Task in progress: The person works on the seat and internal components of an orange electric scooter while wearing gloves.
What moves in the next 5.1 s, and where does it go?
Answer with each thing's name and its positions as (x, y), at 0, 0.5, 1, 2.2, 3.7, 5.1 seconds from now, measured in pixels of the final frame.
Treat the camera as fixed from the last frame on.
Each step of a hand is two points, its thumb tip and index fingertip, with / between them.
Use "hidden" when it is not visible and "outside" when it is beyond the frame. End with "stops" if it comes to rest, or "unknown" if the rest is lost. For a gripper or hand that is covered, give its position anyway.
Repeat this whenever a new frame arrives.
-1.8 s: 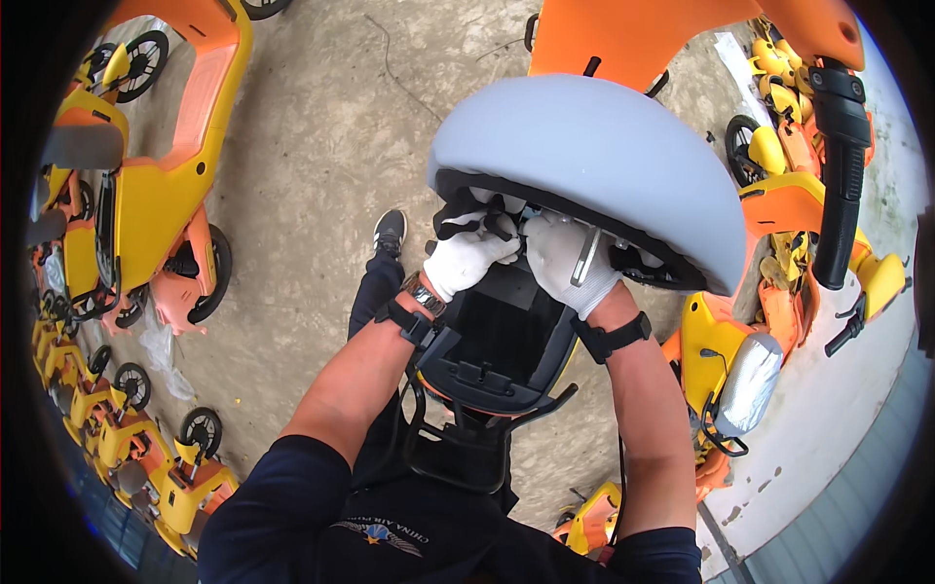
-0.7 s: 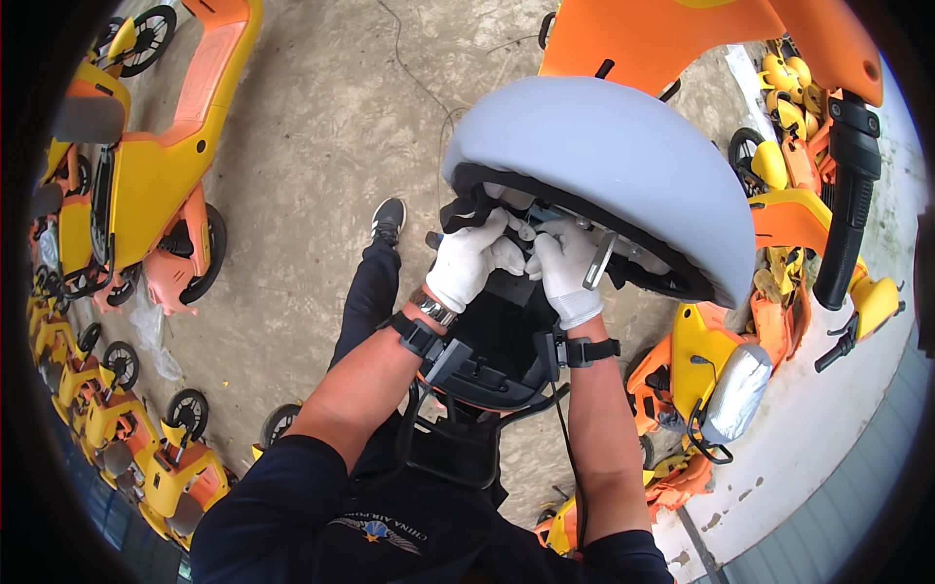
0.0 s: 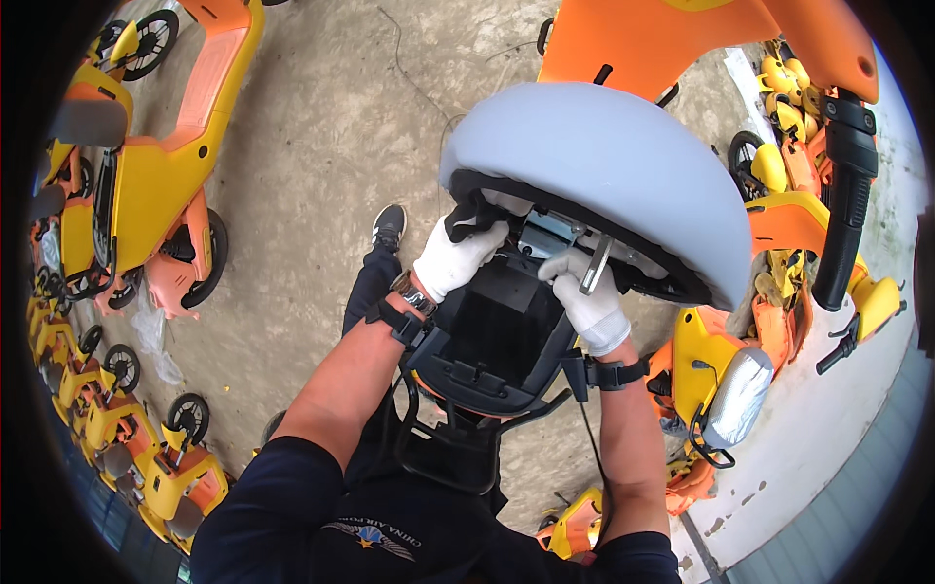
black strap: (467, 219) (442, 220) (486, 216) (516, 210) hidden hidden
left hand: (504, 227)/(499, 242) (461, 233)/(468, 225) (395, 212)/(390, 199) (538, 265)/(516, 272) (588, 310)/(574, 299) (567, 258)/(553, 267)
right hand: (564, 279)/(549, 274) (559, 260)/(551, 262) (588, 326)/(601, 304) (411, 240)/(410, 232) (578, 263)/(572, 262) (559, 242)/(558, 228)

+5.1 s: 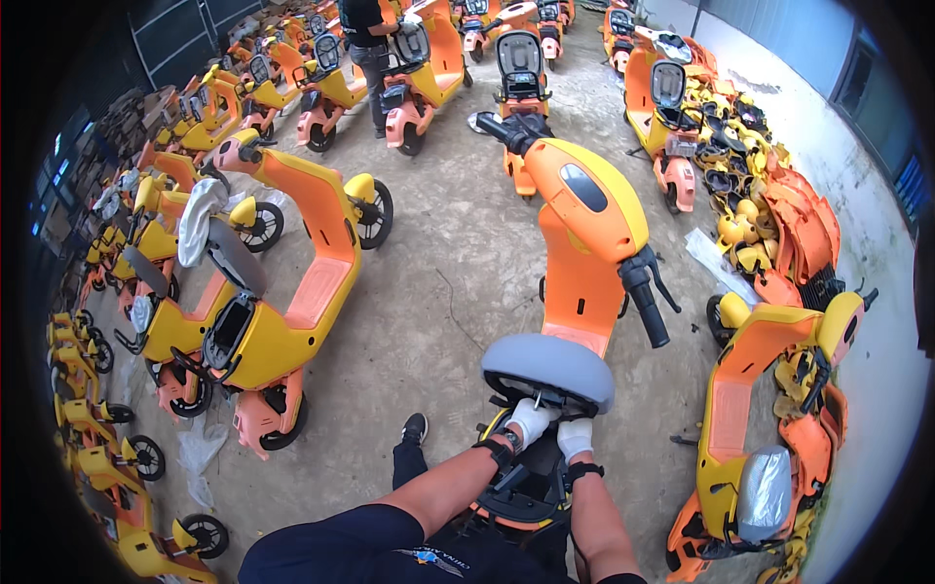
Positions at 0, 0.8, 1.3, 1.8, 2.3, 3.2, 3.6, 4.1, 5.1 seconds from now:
black strap: hidden (560, 414) (557, 415) (554, 416) (552, 417) (571, 409) (577, 405) (551, 404) (550, 407)
left hand: (562, 409)/(555, 417) (569, 395)/(560, 404) (567, 405)/(558, 415) (565, 404)/(558, 411) (559, 405)/(553, 415) (564, 408)/(553, 417) (558, 390)/(546, 404) (554, 395)/(546, 402) (549, 400)/(541, 405)
right hand: (564, 414)/(563, 407) (581, 414)/(579, 414) (563, 394)/(562, 410) (564, 395)/(563, 405) (567, 417)/(564, 412) (590, 417)/(592, 413) (622, 421)/(626, 421) (557, 422)/(560, 418) (565, 413)/(570, 411)

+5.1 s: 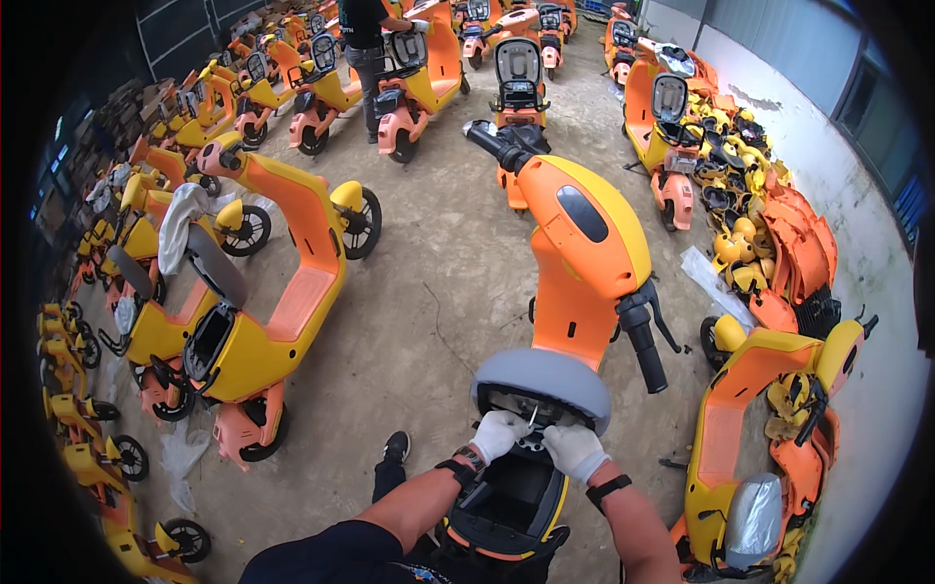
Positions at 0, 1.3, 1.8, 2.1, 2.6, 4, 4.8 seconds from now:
black strap: (535, 437) (580, 427) (591, 433) (593, 433) (580, 442) hidden (572, 438)
left hand: (533, 428)/(525, 433) (561, 438)/(563, 431) (572, 434)/(577, 428) (567, 432)/(575, 426) (562, 432)/(559, 442) (569, 438)/(570, 439) (568, 426)/(567, 432)
right hand: (550, 444)/(555, 442) (562, 429)/(562, 425) (572, 432)/(572, 429) (567, 432)/(563, 433) (570, 453)/(567, 440) (551, 427)/(552, 417) (589, 440)/(591, 434)

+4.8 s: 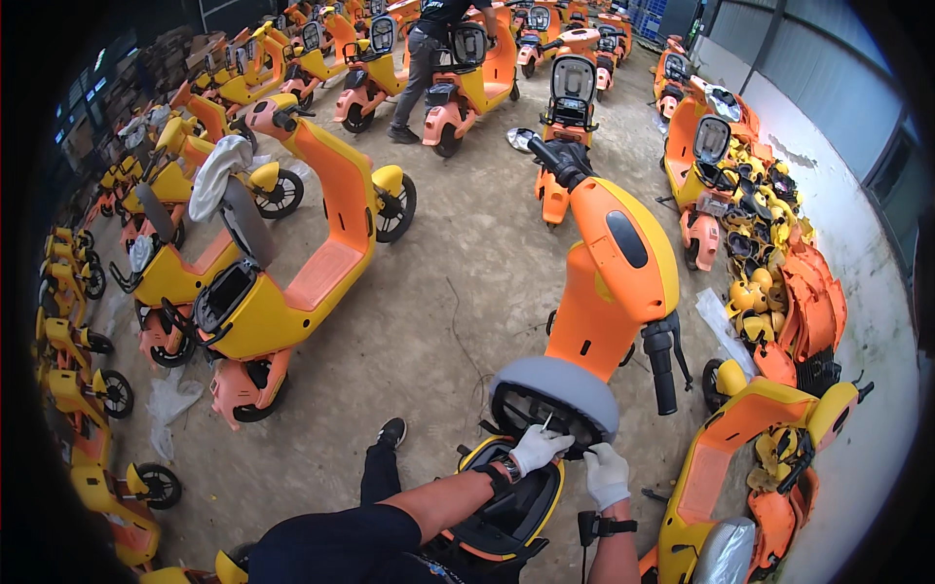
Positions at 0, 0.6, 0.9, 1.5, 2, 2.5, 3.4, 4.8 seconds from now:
black strap: (574, 451) (564, 453) (566, 452) (556, 447) (555, 438) (558, 442) (552, 440) (555, 452)
left hand: (572, 440)/(569, 446) (566, 443)/(565, 444) (565, 444)/(562, 448) (566, 446)/(563, 448) (566, 442)/(565, 438) (568, 438)/(566, 439) (559, 444)/(560, 442) (551, 456)/(558, 448)
right hand: (591, 455)/(593, 450) (580, 464)/(582, 463) (580, 459)/(586, 452) (572, 448)/(566, 441) (574, 445)/(568, 440) (575, 447)/(570, 444) (567, 447)/(565, 448) (584, 454)/(575, 448)

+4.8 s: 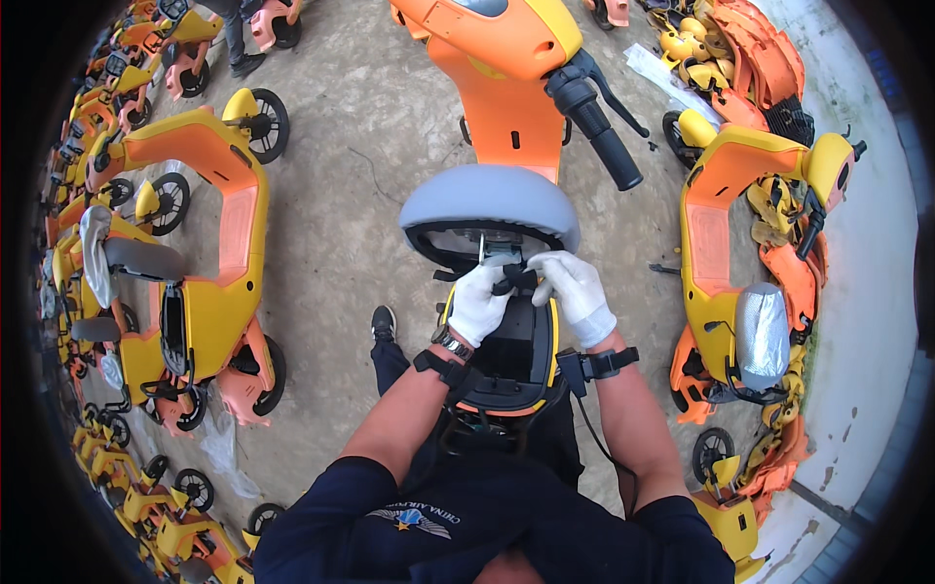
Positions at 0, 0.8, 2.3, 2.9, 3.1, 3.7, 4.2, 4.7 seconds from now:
black strap: (516, 277) (528, 266) (490, 265) (470, 275) (469, 273) (454, 270) (464, 279) (451, 274)
left hand: (516, 282)/(518, 271) (512, 260)/(506, 251) (440, 271)/(439, 262) (452, 271)/(447, 265) (451, 270)/(446, 264) (442, 289)/(438, 283) (446, 302)/(451, 290) (424, 279)/(428, 271)
right hand: (548, 267)/(537, 263) (545, 260)/(539, 256) (555, 269)/(557, 262) (463, 329)/(472, 328) (475, 315)/(481, 313) (501, 308)/(510, 301) (491, 276)/(491, 265) (480, 270)/(482, 267)

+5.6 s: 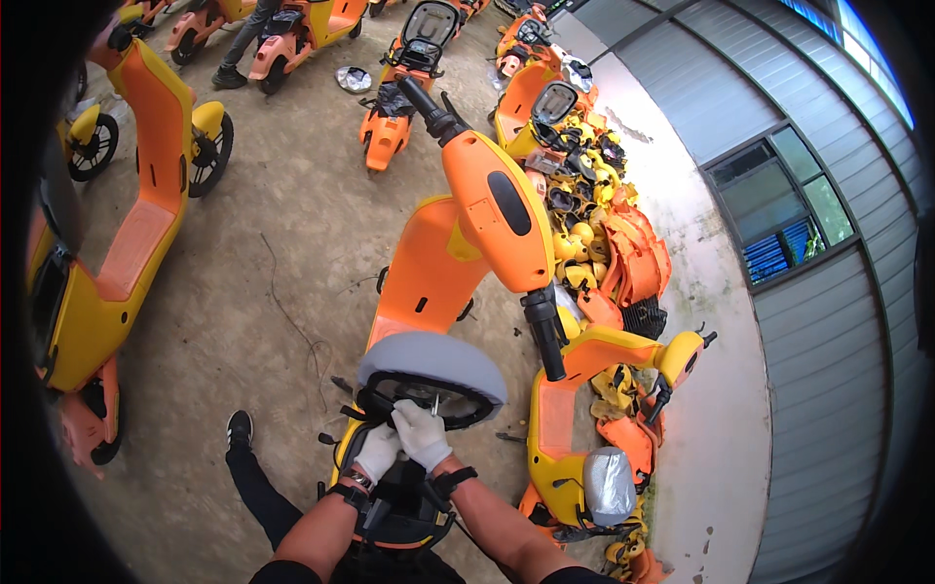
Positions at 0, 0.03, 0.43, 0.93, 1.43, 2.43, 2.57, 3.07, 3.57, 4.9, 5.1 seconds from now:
black strap: (383, 410) (379, 411) (373, 400) (375, 404) (395, 417) (421, 435) (419, 433) (382, 430) (415, 436) (433, 423) (432, 427)
left hand: (404, 445)/(409, 442) (412, 457)/(419, 456) (392, 420)/(392, 419) (396, 417)/(394, 423) (385, 401)/(392, 413) (426, 419)/(419, 417) (426, 425)/(421, 422) (415, 433)/(416, 420) (406, 421)/(411, 415) (420, 410)/(420, 410) (422, 410)/(421, 412)
right hand: (396, 413)/(397, 405) (395, 413)/(396, 405) (393, 411)/(395, 405) (399, 416)/(397, 412) (414, 433)/(410, 413) (436, 449)/(431, 442) (416, 454)/(411, 445) (383, 450)/(377, 441) (434, 448)/(441, 422) (464, 413)/(460, 416) (479, 426)/(474, 434)

